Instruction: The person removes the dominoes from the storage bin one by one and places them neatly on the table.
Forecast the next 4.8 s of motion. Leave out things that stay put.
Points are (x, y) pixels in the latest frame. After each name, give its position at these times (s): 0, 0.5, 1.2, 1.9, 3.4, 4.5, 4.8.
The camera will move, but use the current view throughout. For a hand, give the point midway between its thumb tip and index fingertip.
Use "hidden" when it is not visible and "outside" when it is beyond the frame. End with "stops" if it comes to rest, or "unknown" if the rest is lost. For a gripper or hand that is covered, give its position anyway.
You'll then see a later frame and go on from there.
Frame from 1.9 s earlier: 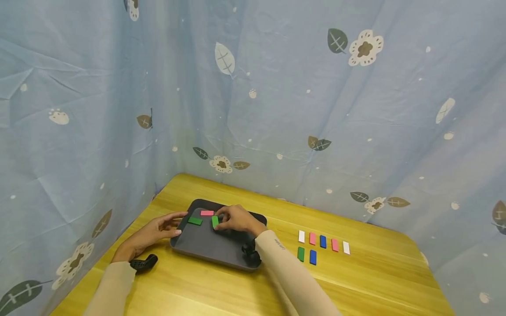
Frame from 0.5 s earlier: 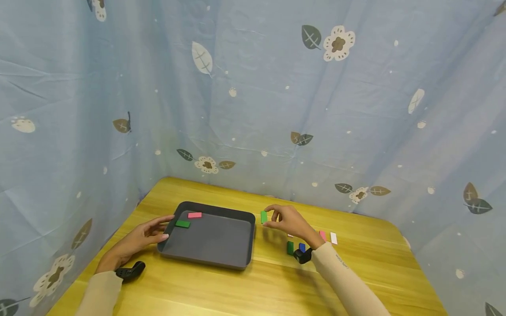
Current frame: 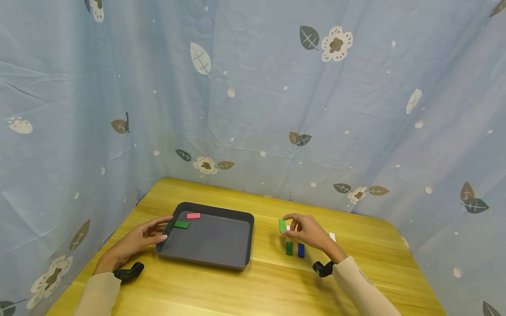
light green domino: (282, 226) (297, 236) (309, 247) stops
right hand: (279, 227) (293, 238) (306, 248) (309, 251) (264, 215) (210, 215) (203, 218)

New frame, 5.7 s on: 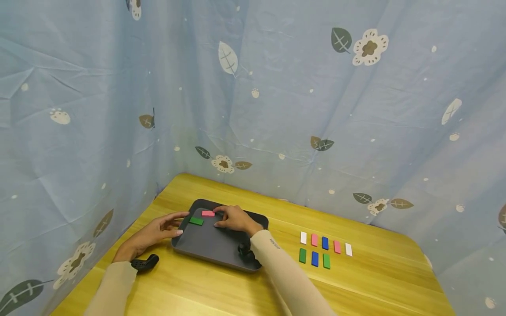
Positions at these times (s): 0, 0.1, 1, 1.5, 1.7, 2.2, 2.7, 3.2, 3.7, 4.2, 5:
pink domino: (208, 213) (207, 216) (207, 218) (207, 218) (208, 220) (220, 216) (243, 216) (269, 222) (300, 238) (318, 250) (337, 262)
right hand: (211, 220) (210, 223) (208, 224) (204, 219) (205, 221) (216, 217) (240, 218) (265, 225) (295, 239) (314, 251) (333, 262)

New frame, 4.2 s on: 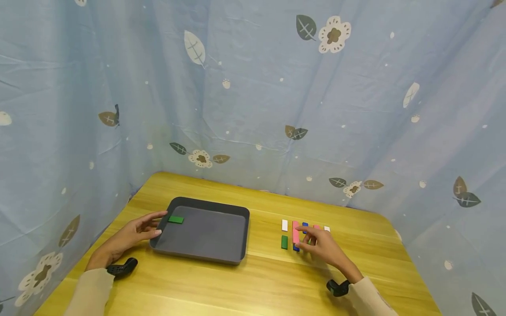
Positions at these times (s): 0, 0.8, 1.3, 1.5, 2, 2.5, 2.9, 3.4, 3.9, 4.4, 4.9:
pink domino: (296, 236) (314, 245) stops
right hand: (294, 238) (312, 246) (317, 248) (316, 247) (318, 244) (307, 227) (285, 213) (256, 206) (221, 208) (196, 214) (184, 219)

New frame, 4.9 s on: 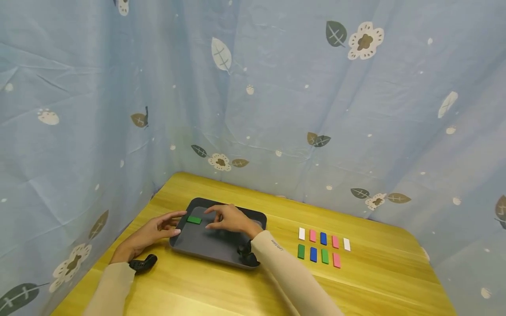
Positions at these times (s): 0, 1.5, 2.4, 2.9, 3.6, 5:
dark green domino: (195, 219) (193, 220) (196, 222) (198, 224) (217, 214) (284, 226)
right hand: (203, 221) (189, 224) (195, 224) (195, 225) (213, 216) (280, 228)

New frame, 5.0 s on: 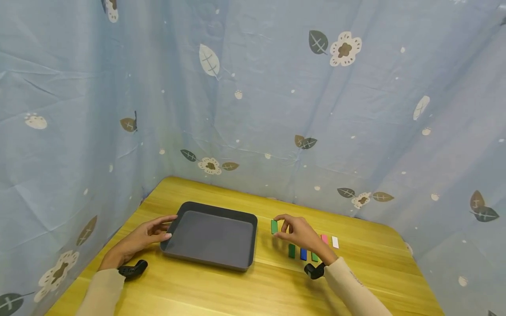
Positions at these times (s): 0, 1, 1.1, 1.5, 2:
dark green domino: (274, 226) (310, 246) (314, 248) (325, 256) (336, 262)
right hand: (271, 229) (307, 248) (311, 250) (322, 257) (333, 263)

